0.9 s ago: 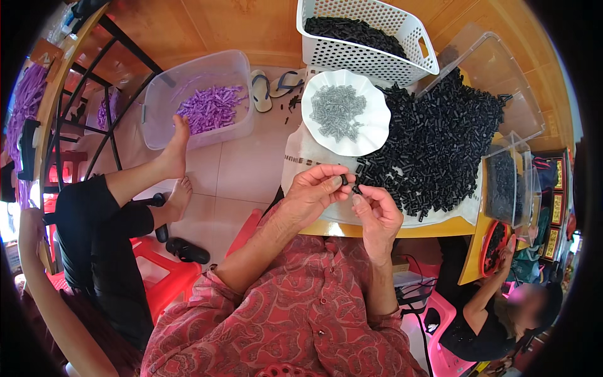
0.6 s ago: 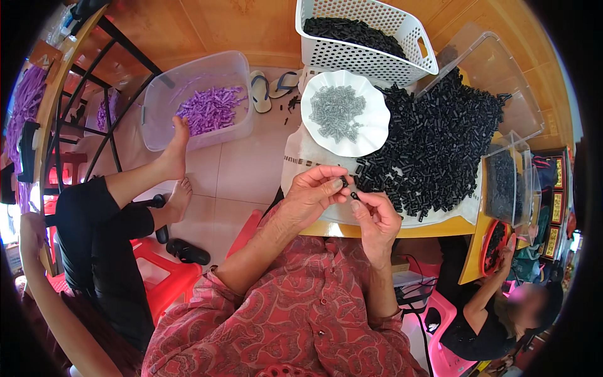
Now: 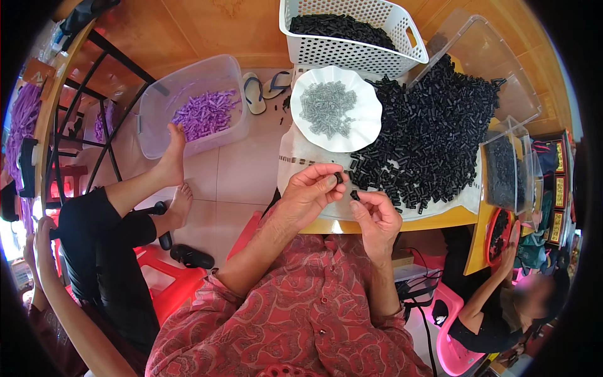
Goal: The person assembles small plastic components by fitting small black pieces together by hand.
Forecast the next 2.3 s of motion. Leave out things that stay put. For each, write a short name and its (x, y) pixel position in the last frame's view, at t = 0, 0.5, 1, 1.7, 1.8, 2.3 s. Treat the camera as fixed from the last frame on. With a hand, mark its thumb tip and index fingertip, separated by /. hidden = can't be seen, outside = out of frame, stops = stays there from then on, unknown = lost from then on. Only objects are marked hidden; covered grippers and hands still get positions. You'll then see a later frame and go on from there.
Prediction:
small black plastic piece: (338, 177) (340, 181) (347, 189) (341, 185) stops
left hand: (331, 180)/(339, 167) (331, 182)/(339, 172) (344, 198)/(350, 180) (337, 190)/(344, 178) stops
right hand: (354, 206)/(358, 196) (354, 206)/(359, 197) (355, 207)/(359, 198) (352, 208)/(355, 203) (353, 209)/(356, 203) (379, 195)/(380, 190)

